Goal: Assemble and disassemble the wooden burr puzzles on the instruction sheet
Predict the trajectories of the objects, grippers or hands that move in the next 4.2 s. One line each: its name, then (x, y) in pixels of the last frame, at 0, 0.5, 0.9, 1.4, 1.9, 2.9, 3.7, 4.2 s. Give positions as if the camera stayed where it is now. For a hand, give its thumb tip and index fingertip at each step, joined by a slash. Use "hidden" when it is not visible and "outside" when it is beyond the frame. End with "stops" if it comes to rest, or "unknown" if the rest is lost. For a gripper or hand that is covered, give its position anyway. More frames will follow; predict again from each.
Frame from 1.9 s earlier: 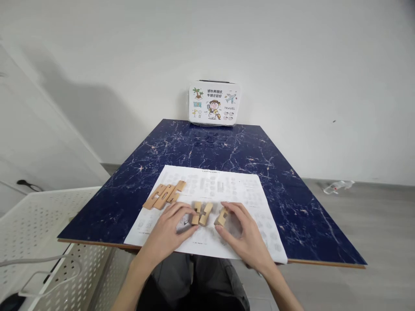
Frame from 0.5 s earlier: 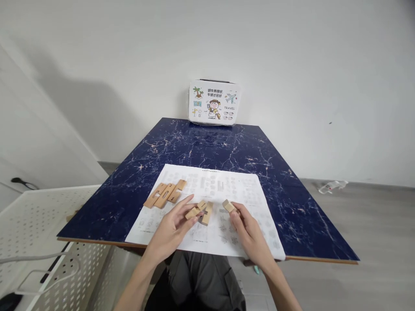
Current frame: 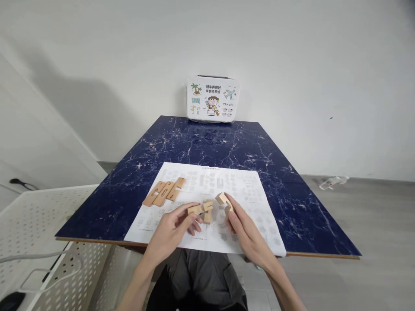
pale notched wooden block: (195, 210) (195, 208) (193, 210) (190, 212) (189, 212) (188, 211) (194, 222) (188, 225)
pale notched wooden block: (224, 202) (209, 207) (201, 207) (194, 210) (193, 208) (196, 217) (195, 229) (197, 229)
pale notched wooden block: (207, 212) (207, 212) (207, 212) (207, 212) (207, 212) (218, 216) (196, 225) (196, 226)
left hand: (198, 213)/(201, 205) (195, 212)/(198, 201) (195, 213)/(199, 207) (193, 213)/(199, 209) (197, 215)/(201, 209) (190, 210)/(194, 204) (193, 213)/(203, 205) (203, 243)/(205, 212)
right hand: (231, 213)/(224, 196) (217, 216)/(210, 206) (202, 219)/(206, 221) (197, 223)/(196, 218) (197, 220)/(196, 220) (215, 230)/(218, 206) (208, 228)/(191, 213) (204, 231)/(191, 212)

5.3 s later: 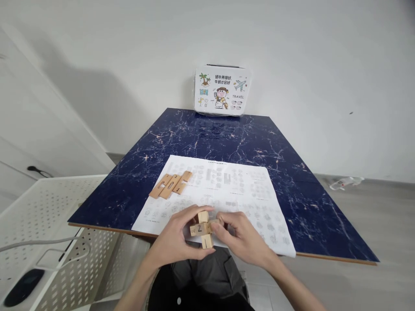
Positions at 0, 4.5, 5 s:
pale notched wooden block: (198, 229) (276, 180) (276, 180)
pale notched wooden block: (206, 230) (276, 180) (276, 180)
pale notched wooden block: (208, 227) (276, 180) (276, 180)
left hand: (212, 250)/(214, 209) (210, 226)/(215, 220) (210, 227)/(215, 220)

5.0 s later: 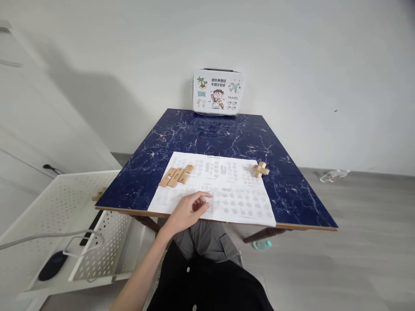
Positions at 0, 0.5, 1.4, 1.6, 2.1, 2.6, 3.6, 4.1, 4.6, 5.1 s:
flat brown notched wooden slat: (167, 177) (166, 176) (167, 178) (176, 180) (205, 186) (200, 182) (193, 186) stops
flat brown slotted wooden slat: (176, 177) (176, 177) (176, 177) (176, 177) (176, 177) (176, 177) (178, 176) (181, 171) (212, 175) (212, 177)
flat brown notched wooden slat: (185, 174) (185, 174) (197, 188) (213, 191) (218, 196) (217, 189) (217, 190) (218, 190) (219, 183) (218, 184)
left hand: (209, 205)/(212, 201) (174, 180)/(171, 173) (167, 179)/(165, 182) (178, 184)/(176, 189) (204, 189)/(208, 191) (200, 188)/(204, 188) (180, 181)/(176, 177) (176, 175)/(179, 177) (208, 182)/(211, 178) (209, 186)/(211, 177)

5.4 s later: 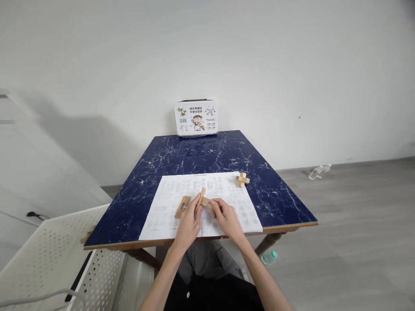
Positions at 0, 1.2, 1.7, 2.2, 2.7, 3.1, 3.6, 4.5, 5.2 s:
flat brown notched wooden slat: (182, 207) (182, 207) (182, 207) (182, 207) (182, 207) (192, 203) (208, 196) (217, 194) (217, 194)
flat brown slotted wooden slat: (201, 198) (207, 201) (206, 201) (206, 201) (210, 198) (212, 197) (217, 193) stops
flat brown notched wooden slat: (206, 201) (203, 199) (202, 200) (203, 200) (206, 196) (209, 193) (215, 190) stops
left hand: (201, 208)/(201, 194) (203, 208)/(207, 198) (203, 209)/(205, 204) (202, 209)/(204, 205) (184, 207)/(178, 211) (185, 206)/(187, 210) (203, 203)/(204, 204) (210, 201)/(209, 202) (210, 200)/(208, 202)
right hand: (213, 202)/(209, 207) (212, 204)/(211, 207) (211, 205)/(210, 208) (210, 205)/(211, 208) (216, 201)/(214, 203) (219, 199)/(215, 201) (223, 196)/(220, 201) (224, 196)/(225, 202) (224, 197)/(224, 202)

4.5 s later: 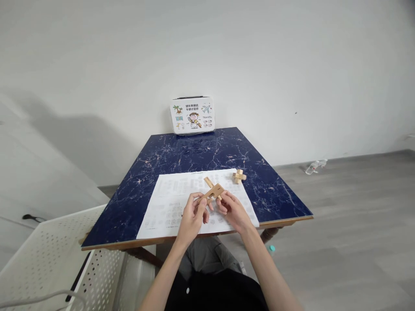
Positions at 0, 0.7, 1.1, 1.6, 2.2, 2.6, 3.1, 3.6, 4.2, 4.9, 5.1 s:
flat brown notched wooden slat: (213, 192) (213, 192) (212, 193) (213, 195) (210, 192) (219, 179) (217, 175) stops
flat brown slotted wooden slat: (215, 193) (214, 193) (212, 195) (212, 197) (210, 192) (219, 179) (217, 175) stops
flat brown notched wooden slat: (212, 187) (212, 188) (209, 192) (208, 193) (210, 192) (219, 179) (217, 175) stops
left hand: (206, 199)/(205, 199) (206, 197)/(204, 200) (208, 197)/(206, 200) (205, 196)/(206, 200) (194, 193)/(194, 195) (160, 198)/(158, 197) (148, 209)/(145, 204) stops
right hand: (220, 193)/(222, 200) (220, 194)/(221, 200) (218, 197)/(219, 202) (217, 199)/(217, 203) (219, 197)/(221, 204) (220, 177)/(225, 182) (218, 197)/(219, 199) (225, 196)/(226, 200) stops

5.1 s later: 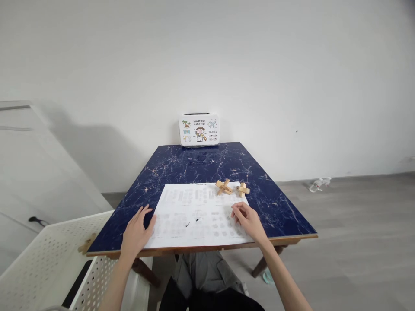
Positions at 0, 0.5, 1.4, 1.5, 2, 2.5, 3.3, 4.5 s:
pale notched wooden block: (243, 189) (243, 189) (243, 189) (243, 189) (243, 192) (245, 196) (219, 215) (212, 240)
pale notched wooden block: (243, 189) (243, 189) (243, 189) (243, 189) (243, 192) (245, 196) (219, 215) (212, 240)
pale notched wooden block: (243, 189) (243, 189) (243, 189) (243, 189) (243, 192) (245, 196) (219, 215) (212, 240)
left hand: (154, 217)/(153, 210) (154, 217)/(153, 211) (154, 216)/(153, 210) (155, 216)/(153, 210) (155, 216)/(153, 210) (155, 216)/(153, 211) (180, 224)/(180, 212) (208, 268)/(208, 223)
right hand: (233, 207)/(233, 211) (233, 207)/(233, 211) (239, 206)/(242, 191) (237, 205)/(250, 187) (237, 203)/(248, 189) (239, 203)/(251, 189) (225, 217)/(226, 216) (218, 247)/(216, 243)

